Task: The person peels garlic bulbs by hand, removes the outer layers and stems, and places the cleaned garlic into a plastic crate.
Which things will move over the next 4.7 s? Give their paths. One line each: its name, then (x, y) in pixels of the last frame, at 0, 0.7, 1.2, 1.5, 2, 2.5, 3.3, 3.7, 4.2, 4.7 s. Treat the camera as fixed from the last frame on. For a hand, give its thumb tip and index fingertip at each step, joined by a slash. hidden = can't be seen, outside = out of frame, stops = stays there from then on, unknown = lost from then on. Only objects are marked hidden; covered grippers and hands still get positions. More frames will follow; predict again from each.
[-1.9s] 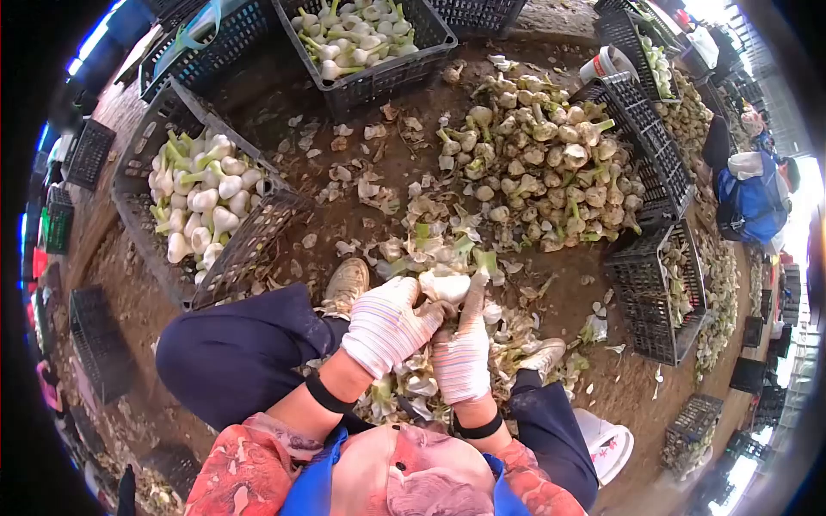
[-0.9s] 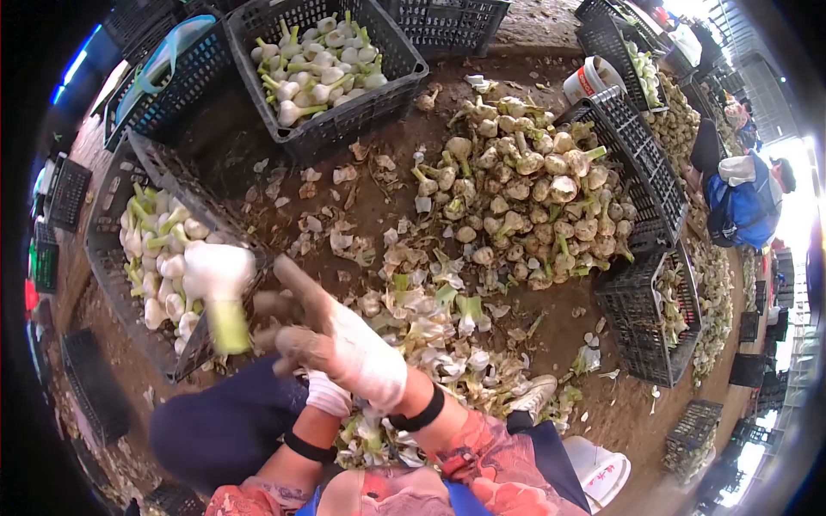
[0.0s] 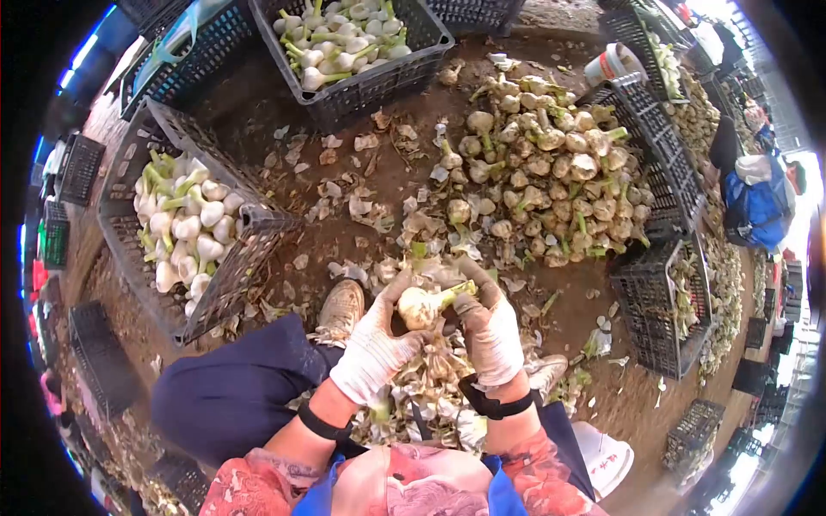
large garlic bulb with green stem: (419, 307) (432, 343) (437, 363) (455, 345) (450, 355) (447, 359) (460, 351) (455, 341) (451, 343) (427, 314)
left hand: (437, 334)/(409, 274) (422, 396)/(449, 350) (447, 439)/(456, 353) (455, 407)/(456, 342) (425, 390)/(426, 373) (424, 397)/(427, 384) (441, 388)/(438, 366) (414, 352)/(421, 351) (357, 311)/(373, 299) (329, 292)/(351, 298)
right hand: (463, 292)/(459, 268) (466, 381)/(462, 356) (459, 345)/(467, 334) (467, 412)/(470, 345) (452, 400)/(453, 363) (448, 404)/(446, 366) (452, 397)/(468, 358) (442, 389)/(461, 343) (468, 382)/(446, 348) (440, 344)/(418, 329)

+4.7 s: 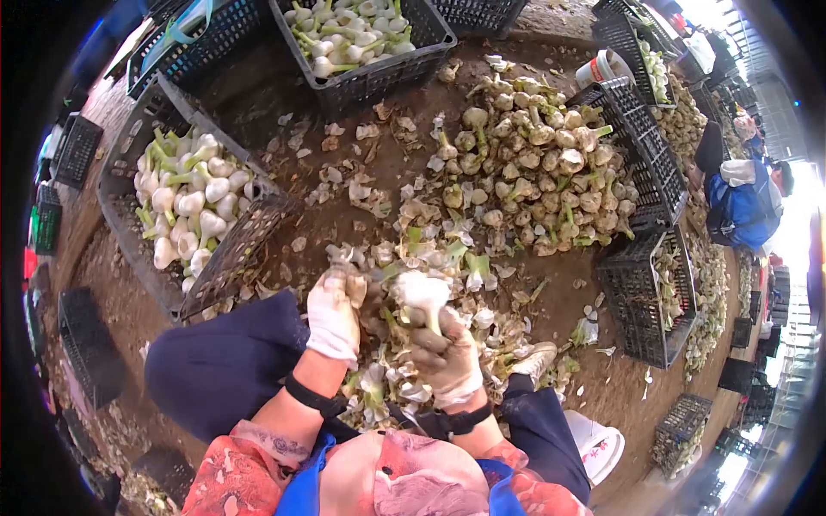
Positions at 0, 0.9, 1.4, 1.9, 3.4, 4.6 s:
large garlic bulb with green stem: (423, 293) (224, 250) (166, 204) stops
garlic bulb with green stem: hidden hidden (450, 210) (435, 303) (466, 335) (461, 327)
left hand: (335, 262)/(355, 269) (346, 282)/(354, 275) (392, 295)/(374, 261) (441, 337)/(432, 267) (451, 362)/(453, 315) (427, 318)/(429, 294)
right hand: (442, 311)/(420, 296) (346, 228)/(338, 193) (446, 217)/(443, 217) (459, 309)/(446, 278) (469, 353)/(475, 311) (458, 351)/(461, 302)

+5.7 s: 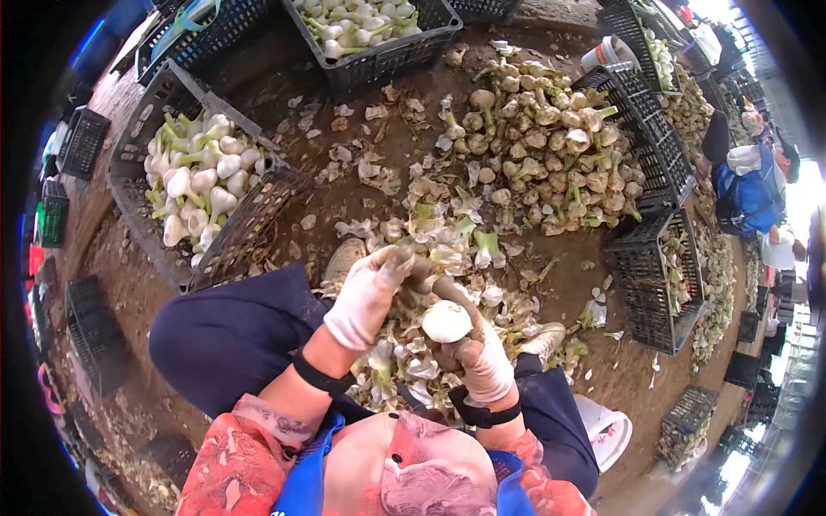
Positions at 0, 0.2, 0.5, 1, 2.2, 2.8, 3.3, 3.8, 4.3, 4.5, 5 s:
garlic bulb with green stem: (447, 321) (467, 321) (442, 327) (454, 292) hidden hidden hidden hidden hidden hidden hidden
garlic bulb with long pale stem: hidden hidden hidden hidden (447, 249) (454, 293) (440, 305) (446, 299) (462, 295) (459, 295) (443, 292)
left hand: (417, 262)/(428, 267) (450, 327)/(465, 301) (417, 267)/(423, 286) (442, 299)/(448, 280) (435, 279)/(418, 241) (459, 317)/(466, 262) (453, 321)/(456, 281) (450, 315)/(457, 274) (460, 316)/(463, 263) (439, 310)/(449, 273) (415, 265)/(421, 276)
right hand: (456, 347)/(440, 288) (470, 345)/(443, 296) (452, 344)/(420, 304) (448, 319)/(471, 265) (461, 251)/(453, 238) (463, 298)/(460, 275) (460, 301)/(454, 283) (478, 295)/(475, 283) (473, 309)/(475, 269) (461, 310)/(471, 268) (454, 310)/(457, 270)

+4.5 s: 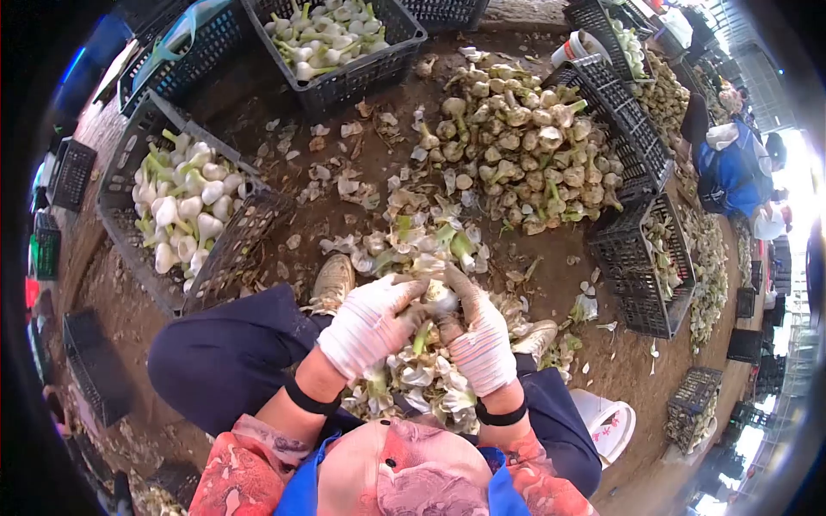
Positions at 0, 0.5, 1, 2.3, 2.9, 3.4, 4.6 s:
garlic bulb with long pale stem: (439, 299) (423, 298) (427, 285) hidden hidden hidden hidden
small garlic bulb: hidden hidden hidden (406, 252) (416, 283) (415, 275) (430, 296)
left hand: (421, 315)/(427, 279) (393, 273)/(400, 284) (387, 270)/(383, 240) (412, 277)/(391, 230) (432, 309)/(421, 253) (422, 275)/(412, 257) (410, 303)/(412, 299)
right hand: (441, 314)/(448, 272) (435, 315)/(436, 276) (431, 301)/(424, 267) (429, 227)/(430, 216) (428, 283)/(417, 274) (440, 284)/(436, 270) (440, 311)/(433, 279)

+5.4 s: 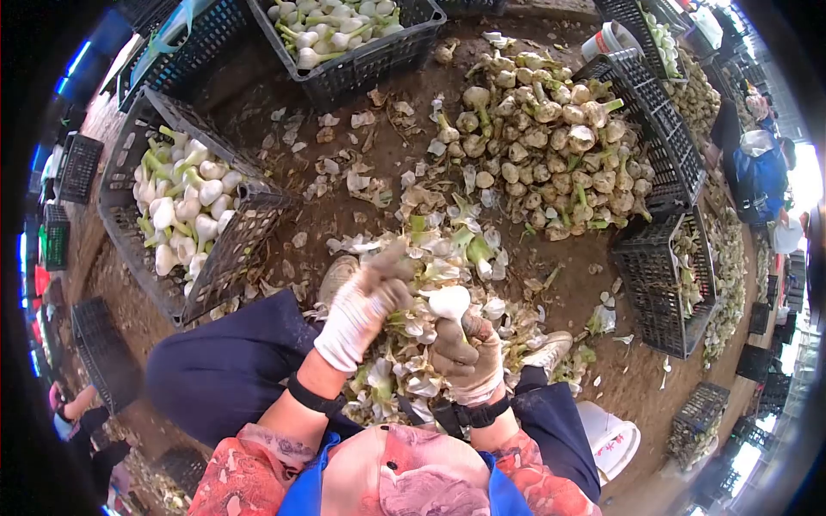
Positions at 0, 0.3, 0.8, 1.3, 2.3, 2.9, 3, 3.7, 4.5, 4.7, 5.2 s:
small garlic bulb: (449, 303) (418, 304) hidden hidden hidden hidden hidden hidden hidden hidden hidden
garlic bulb with thin green stem: hidden hidden (505, 167) (413, 254) (427, 325) (427, 314) (420, 304) (431, 314) (423, 305) (424, 318) (438, 322)
left hand: (394, 291)/(402, 279) (390, 284)/(399, 285) (394, 286)/(400, 291) (402, 272)/(402, 256) (430, 339)/(437, 293) (424, 334)/(436, 279) (414, 319)/(434, 276) (443, 352)/(436, 276) (424, 309)/(432, 280) (445, 347)/(441, 280) (441, 362)/(444, 290)
right hand: (475, 316)/(441, 303) (435, 307)/(418, 297) (498, 172)/(503, 163) (432, 266)/(432, 230) (455, 317)/(439, 305) (466, 318)/(451, 296) (472, 312)/(460, 292) (453, 321)/(442, 299) (445, 320)/(439, 300) (456, 330)/(448, 309) (458, 324)/(462, 283)

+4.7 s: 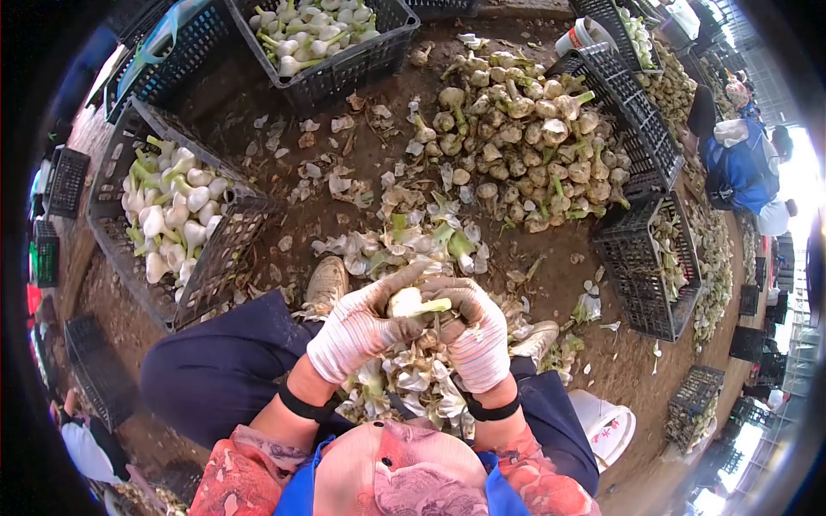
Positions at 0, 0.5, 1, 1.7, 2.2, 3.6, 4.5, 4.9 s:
garlic bulb with thin green stem: (407, 304) (421, 309) (433, 309) (424, 307) (427, 317) (424, 296) (400, 300) (389, 320)
left hand: (427, 327)/(421, 268) (424, 343)/(424, 277) (418, 331)/(426, 307) (401, 299)/(407, 298) (408, 324)/(407, 312) (368, 280)/(372, 277) (382, 284)/(411, 275) (386, 281)/(411, 273)
right hand: (438, 315)/(429, 295) (440, 311)/(443, 272) (447, 327)/(441, 285) (434, 329)/(434, 289) (434, 331)/(428, 298) (425, 322)/(419, 284) (401, 334)/(394, 330) (392, 350)/(400, 300)

